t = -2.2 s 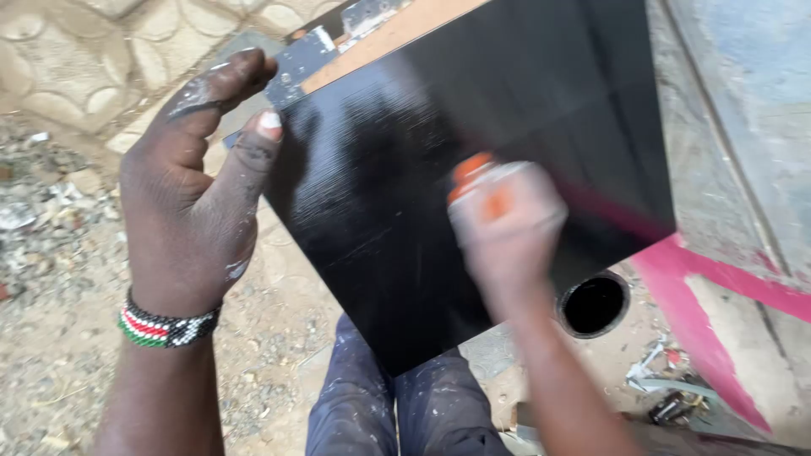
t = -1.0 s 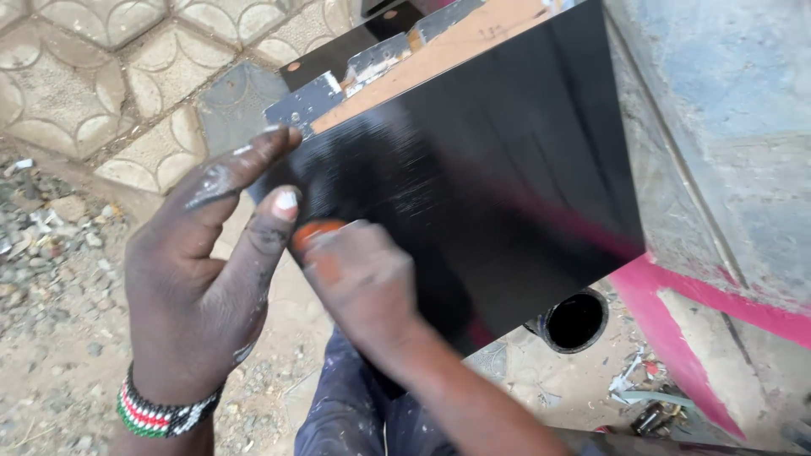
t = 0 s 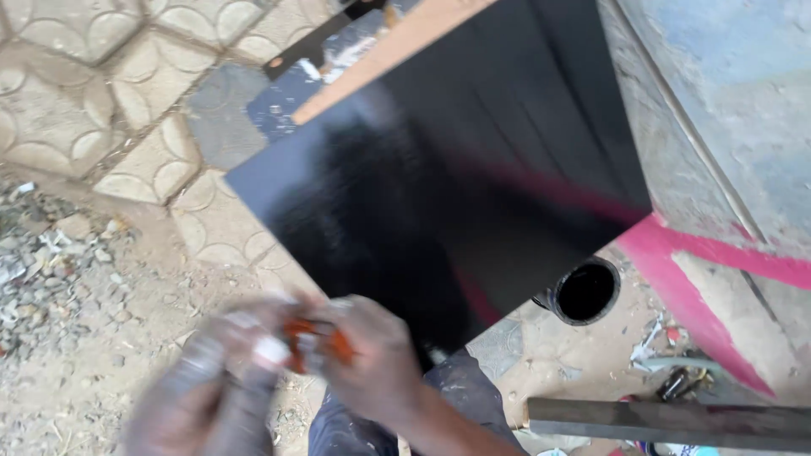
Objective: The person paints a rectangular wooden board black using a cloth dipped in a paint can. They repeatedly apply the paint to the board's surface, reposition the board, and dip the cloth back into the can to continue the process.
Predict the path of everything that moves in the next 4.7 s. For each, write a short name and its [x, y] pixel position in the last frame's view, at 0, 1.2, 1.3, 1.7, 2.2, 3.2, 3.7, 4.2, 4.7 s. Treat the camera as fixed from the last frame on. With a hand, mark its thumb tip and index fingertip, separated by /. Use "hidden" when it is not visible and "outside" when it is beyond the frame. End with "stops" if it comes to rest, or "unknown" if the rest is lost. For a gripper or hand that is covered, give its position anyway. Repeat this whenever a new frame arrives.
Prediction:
orange paint-stained cloth: [312, 342] [554, 277] [555, 276] [551, 281] [566, 303] [571, 302] [625, 231] [499, 91] [538, 72]
left hand: [276, 349]/[290, 320] [564, 348]/[551, 324] [563, 348]/[551, 324] [557, 345]/[546, 324] [557, 345]/[546, 327] [571, 349]/[569, 334] [477, 241]/[486, 256] [334, 6]/[357, 13] [394, 57]/[380, 49]
right hand: [306, 338]/[307, 323] [556, 277]/[552, 267] [556, 276]/[553, 267] [559, 276]/[556, 282] [568, 296]/[568, 297] [583, 288]/[572, 299] [652, 227]/[625, 209] [507, 90]/[515, 79] [541, 62]/[539, 83]

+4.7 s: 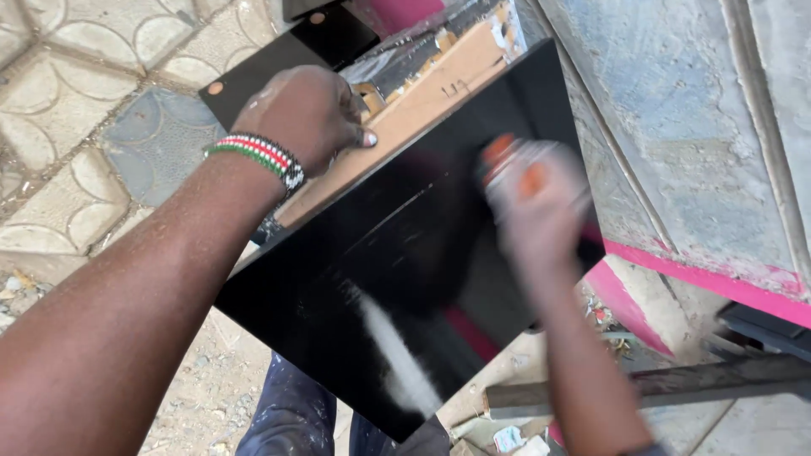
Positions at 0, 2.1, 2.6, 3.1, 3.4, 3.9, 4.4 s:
orange paint-stained cloth: [509, 165] [462, 160] [209, 346] [566, 57] [525, 173] [464, 348] [586, 314]
left hand: [369, 143]/[353, 133] [363, 155]/[338, 124] [371, 162]/[339, 131] [365, 151]/[337, 123] [344, 126]/[363, 125] [65, 290]/[85, 268] [270, 403]/[281, 380]
right hand: [514, 158]/[510, 172] [448, 159]/[455, 165] [206, 367]/[218, 386] [577, 57]/[567, 38] [179, 436]/[196, 432] [471, 345]/[474, 328] [602, 329]/[585, 288]

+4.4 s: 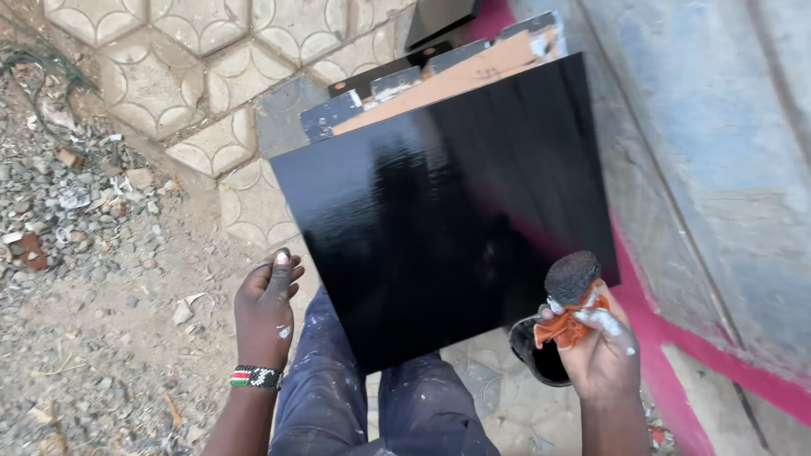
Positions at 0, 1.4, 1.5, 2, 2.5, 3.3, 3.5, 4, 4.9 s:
orange paint-stained cloth: [569, 299] [606, 178] [605, 183] [612, 194] [632, 192] [575, 145] [337, 59] outside outside
black rectangular wooden board: [444, 213] [436, 235] [435, 240] [439, 241] [448, 228] [41, 55] outside outside hidden
left hand: [282, 255]/[297, 258] [291, 262]/[312, 268] [285, 262]/[308, 264] [293, 254]/[309, 262] [285, 226]/[311, 246] outside outside outside unknown
right hand: [580, 315]/[575, 276] [604, 163]/[599, 174] [612, 172]/[596, 175] [613, 176]/[606, 185] [635, 174]/[621, 190] [592, 131]/[545, 125] [361, 47]/[313, 27] outside outside

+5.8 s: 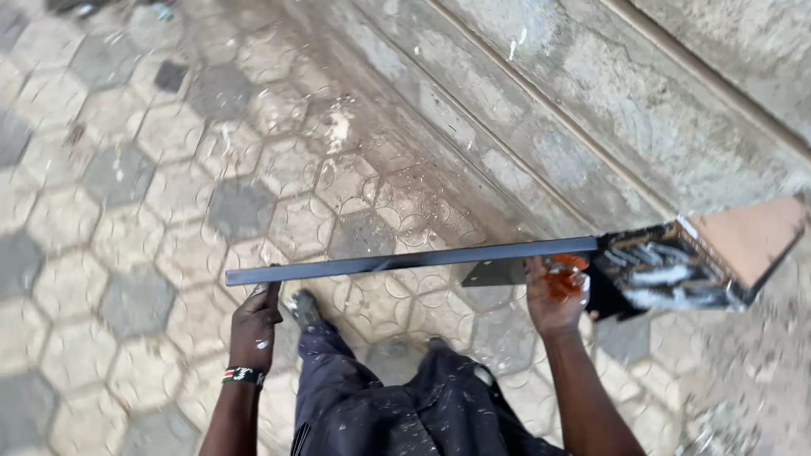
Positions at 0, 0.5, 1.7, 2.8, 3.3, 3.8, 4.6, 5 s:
orange paint-stained cloth: [564, 275] [530, 268] [454, 229] [467, 227] [463, 222] [466, 229] [401, 122] [392, 119]
black rectangular wooden board: [412, 261] [378, 200] [405, 171] [423, 173] [413, 159] [411, 161] [418, 165] [420, 166]
left hand: [278, 310]/[284, 297] [249, 148]/[269, 139] [352, 144]/[355, 144] [374, 143]/[380, 144] [375, 99]/[384, 101] [377, 97]/[380, 99] [377, 101]/[384, 105] [379, 102]/[386, 107]
right hand: [584, 271]/[572, 262] [537, 251]/[524, 227] [460, 230]/[456, 228] [472, 226]/[470, 223] [466, 223]/[463, 219] [469, 227]/[474, 230] [398, 121]/[404, 121] [390, 120]/[395, 115]

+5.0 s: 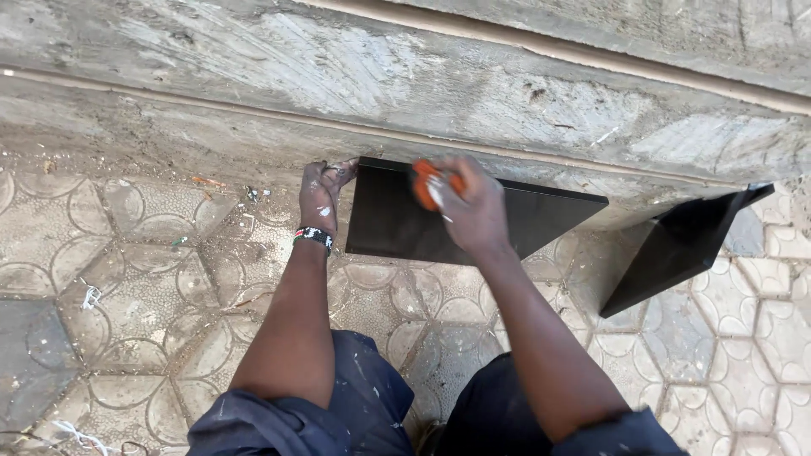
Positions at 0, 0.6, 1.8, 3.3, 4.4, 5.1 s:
orange paint-stained cloth: [433, 182] [473, 205] outside outside outside outside
black rectangular wooden board: [456, 215] [450, 204] [437, 201] [437, 201] [437, 201] hidden
black rectangular wooden board: [675, 250] [675, 250] [675, 250] [686, 232] outside outside
left hand: [322, 163]/[337, 165] [342, 142]/[347, 143] outside [701, 239]/[688, 239] outside outside
right hand: [434, 186]/[431, 170] [482, 204]/[478, 193] outside outside outside outside

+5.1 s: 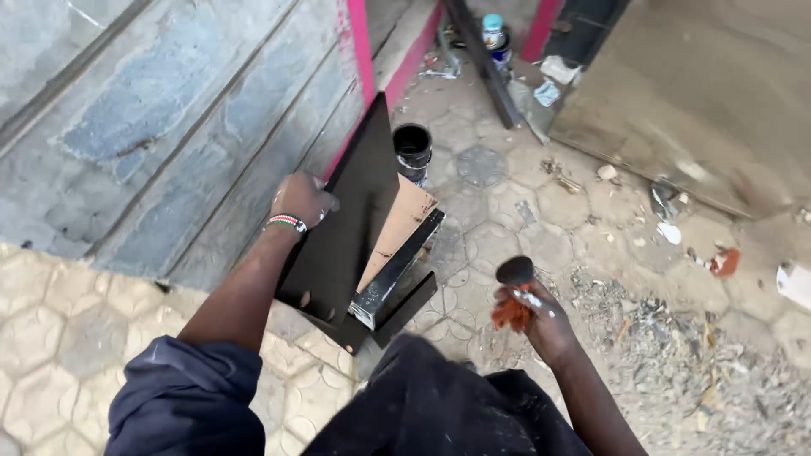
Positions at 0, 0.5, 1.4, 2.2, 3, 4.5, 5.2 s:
orange paint-stained cloth: [513, 295] [496, 204] [465, 107] [383, 90] [373, 106] [349, 154] [445, 158]
black rectangular wooden board: [345, 215] [351, 184] [376, 130] [412, 172] [407, 170] [370, 221] [368, 215]
left hand: [326, 202]/[326, 200] [329, 178]/[321, 181] [389, 156]/[379, 164] [455, 154]/[426, 141] [447, 157]/[422, 165] [410, 259]/[416, 274] [470, 216]/[469, 215]
right hand: [514, 293]/[509, 277] [498, 196]/[487, 187] [467, 104]/[450, 104] [379, 103]/[377, 105] [369, 115]/[377, 119] [340, 161]/[344, 166] [435, 161]/[423, 168]

